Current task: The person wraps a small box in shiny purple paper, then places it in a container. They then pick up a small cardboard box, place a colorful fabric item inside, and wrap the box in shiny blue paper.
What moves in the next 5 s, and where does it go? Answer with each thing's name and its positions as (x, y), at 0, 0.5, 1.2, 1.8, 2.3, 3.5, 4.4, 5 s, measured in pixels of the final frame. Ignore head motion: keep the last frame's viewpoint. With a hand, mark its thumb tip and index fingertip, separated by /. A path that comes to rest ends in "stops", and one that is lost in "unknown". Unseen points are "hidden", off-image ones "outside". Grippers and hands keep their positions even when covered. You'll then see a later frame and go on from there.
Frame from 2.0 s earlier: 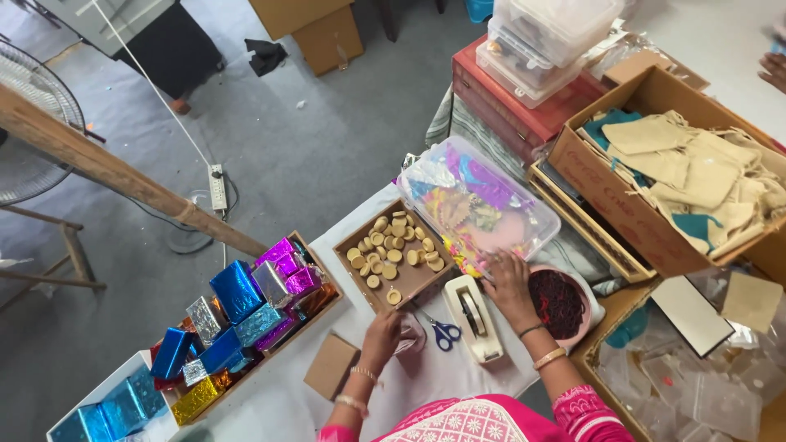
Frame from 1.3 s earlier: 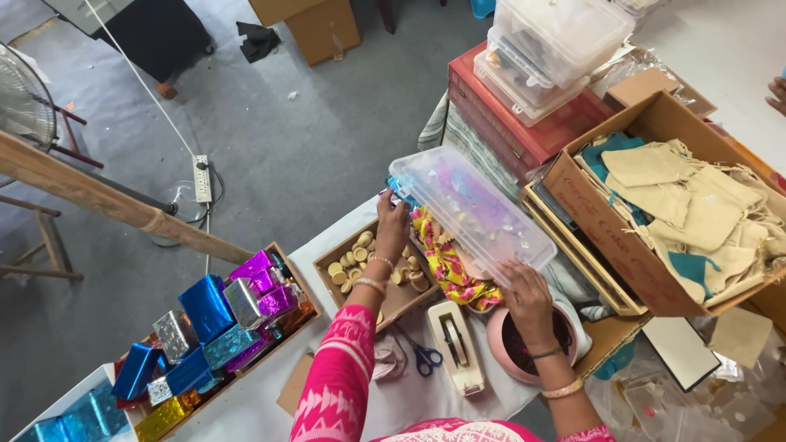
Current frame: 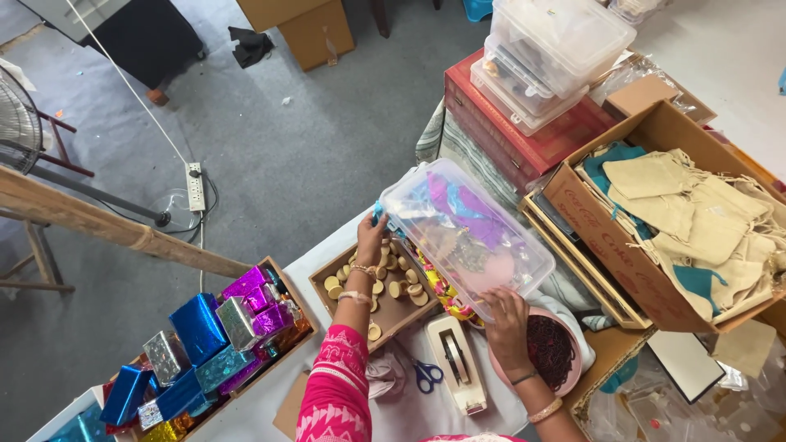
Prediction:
clear plastic container lid: (468, 238) (467, 241) (473, 232) (473, 232) (476, 229) (478, 212) stops
shiny blue and silver wrapping sheet: (403, 211) (407, 223) (402, 226) (404, 235) (386, 282) (355, 433) (331, 440) outside
left hand: (384, 212)/(385, 210) (381, 224)/(384, 221) (379, 227)/(384, 225) (376, 245)/(378, 239) (343, 304)/(343, 296) (287, 388)/(281, 376) outside (309, 402)/(306, 402)
right hand: (483, 310)/(483, 292) (417, 309)/(414, 289) (428, 259)/(428, 242) (447, 259)/(450, 247) (443, 259)/(448, 251) (380, 399)/(368, 362) (358, 355)/(356, 354) (326, 428)/(326, 382)

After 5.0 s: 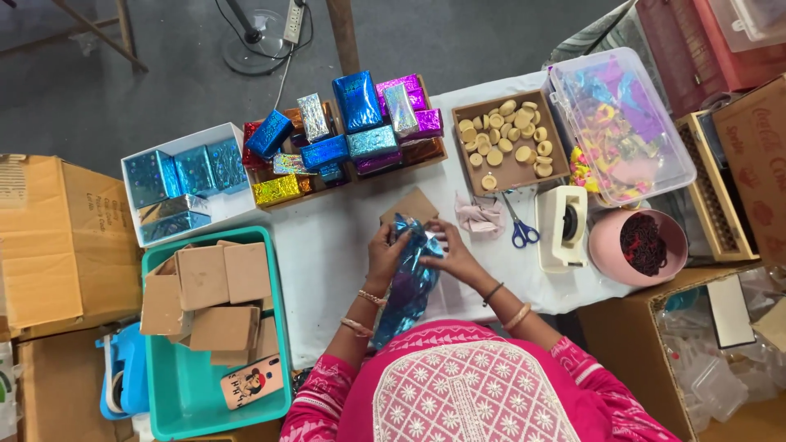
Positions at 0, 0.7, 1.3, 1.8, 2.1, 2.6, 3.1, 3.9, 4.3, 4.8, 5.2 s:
shiny blue and silver wrapping sheet: (409, 276) (405, 277) (405, 264) (402, 248) (399, 243) (404, 250) (400, 234) (402, 249) (403, 252) (403, 255) (408, 259)
left hand: (409, 234)/(403, 234) (370, 242)/(370, 239) (365, 233)/(362, 225) (416, 261)/(411, 231) (415, 257)/(411, 219) (416, 258)/(408, 222) (417, 258)/(409, 214) (412, 262)/(406, 219) (408, 265)/(401, 231) (412, 275)/(404, 247) (416, 253)/(407, 237)
right hand: (422, 258)/(431, 222) (440, 251)/(432, 246) (450, 206)/(451, 208) (446, 189)/(450, 185) (439, 237)/(448, 226) (450, 227)/(451, 223) (427, 255)/(438, 234) (445, 270)/(437, 266) (442, 281)/(431, 275) (454, 273)/(449, 271) (441, 231)/(432, 216)

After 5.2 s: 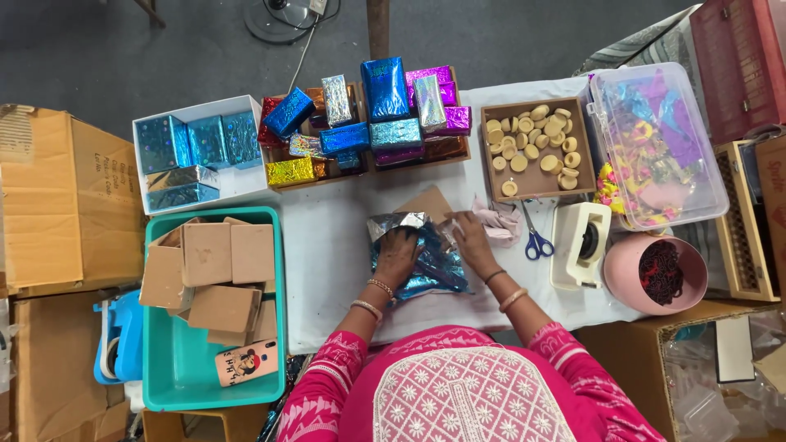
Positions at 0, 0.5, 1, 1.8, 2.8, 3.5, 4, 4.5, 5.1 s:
shiny blue and silver wrapping sheet: (418, 254) (408, 256) (413, 247) (408, 246) (426, 240) stops
small brown cardboard box: (426, 205) (429, 208) (455, 202) (455, 203) (446, 204) (422, 212) (426, 231) (430, 232) (433, 229)
left hand: (426, 249)/(418, 232) (415, 259)/(408, 229) (423, 256)/(422, 215) (420, 258)/(421, 214) (428, 226)/(424, 198) (413, 293)/(405, 258) (413, 292)/(403, 258) (413, 291)/(405, 256) (399, 271)/(394, 255)
right hand: (454, 230)/(447, 214) (437, 228)/(413, 192) (463, 216)/(466, 185) (458, 214)/(467, 185) (444, 216)/(449, 198) (436, 236)/(437, 209) (446, 246)/(418, 232) (454, 248)/(425, 230) (457, 250)/(459, 223)

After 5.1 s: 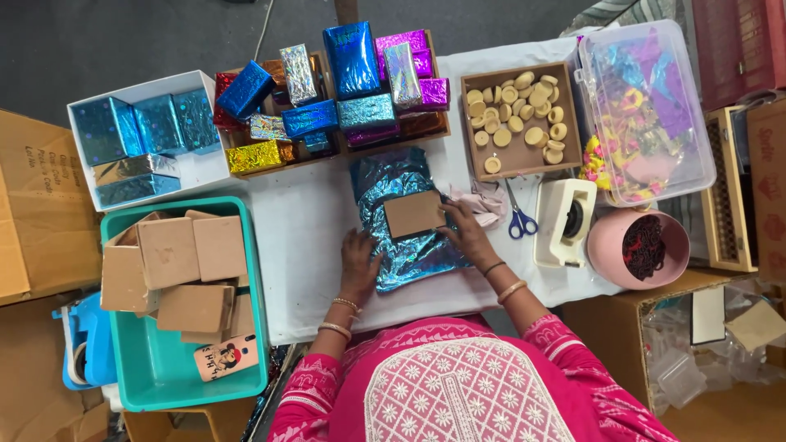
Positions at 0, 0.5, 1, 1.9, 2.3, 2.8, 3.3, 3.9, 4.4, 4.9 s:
shiny blue and silver wrapping sheet: (405, 223) (407, 225) (412, 226) (414, 230) (420, 241) (419, 238) stops
left hand: (382, 255)/(375, 239) (412, 238)/(401, 192) (403, 239)/(405, 195) (381, 194)/(344, 173) (372, 207)/(376, 198) (382, 241)/(381, 225) (413, 230)/(428, 210) (412, 233)/(426, 218) (413, 236)/(424, 224) (407, 242)/(413, 221)
right hand: (440, 232)/(441, 204) (451, 239)/(449, 215) (430, 194)/(440, 165) (445, 184)/(443, 180) (458, 195)/(457, 190) (464, 218)/(464, 213) (464, 222)/(472, 210) (439, 239)/(447, 219) (463, 218)/(469, 204) (438, 227)/(427, 217)

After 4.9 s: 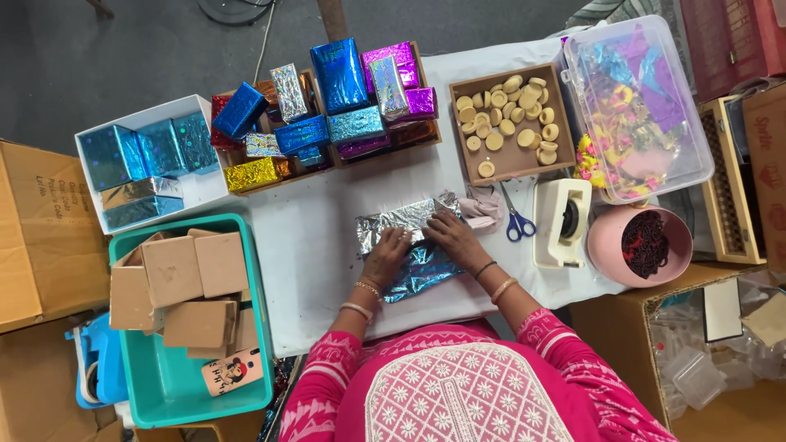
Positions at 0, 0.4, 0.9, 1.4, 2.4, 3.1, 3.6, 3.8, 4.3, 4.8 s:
shiny blue and silver wrapping sheet: (413, 247) (413, 248) (416, 244) (414, 246) (414, 236) (414, 234) (415, 234) (413, 232) stops
left hand: (406, 252)/(410, 232) (396, 251)/(406, 238) (396, 249)/(412, 231) (407, 238)/(405, 226) (390, 171)/(395, 168) (400, 235)/(405, 231) (401, 247)/(406, 241) (402, 249)/(411, 238) (400, 248)/(403, 239) (390, 232)/(386, 225)
right hand: (435, 237)/(424, 227) (437, 238)/(428, 231) (459, 231)/(455, 226) (443, 243)/(448, 223) (434, 238)/(428, 199) (447, 219)/(459, 203) (456, 229)/(451, 222) (460, 228)/(452, 221) (419, 226)/(418, 221) (414, 232)/(410, 211)

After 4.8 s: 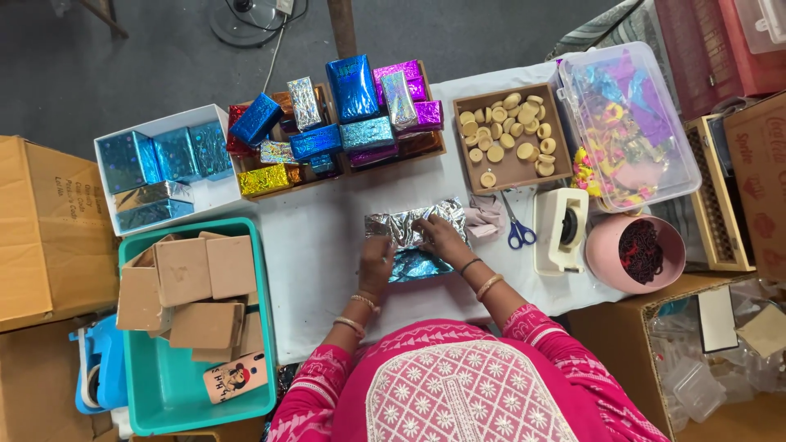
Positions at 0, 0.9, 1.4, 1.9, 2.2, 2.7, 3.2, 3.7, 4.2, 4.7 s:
shiny blue and silver wrapping sheet: (415, 241) (413, 246) (414, 239) (415, 243) (413, 243) (414, 243) (415, 235) (411, 231) (412, 224) (412, 224)
left hand: (394, 246)/(390, 240) (360, 220)/(365, 216) (357, 232)/(357, 226) (408, 246)/(411, 231) (403, 244)/(409, 232) (402, 243)/(410, 232) (402, 243)/(411, 231) (402, 242)/(410, 231) (403, 249)/(409, 233) (392, 255)/(393, 246)
right hand: (418, 247)/(414, 227) (420, 249)/(414, 228) (422, 249)/(414, 227) (426, 246)/(414, 226) (441, 242)/(428, 224) (434, 290)/(431, 265) (447, 260)/(443, 253) (436, 238)/(438, 231) (428, 217)/(431, 216) (427, 215)/(429, 214)

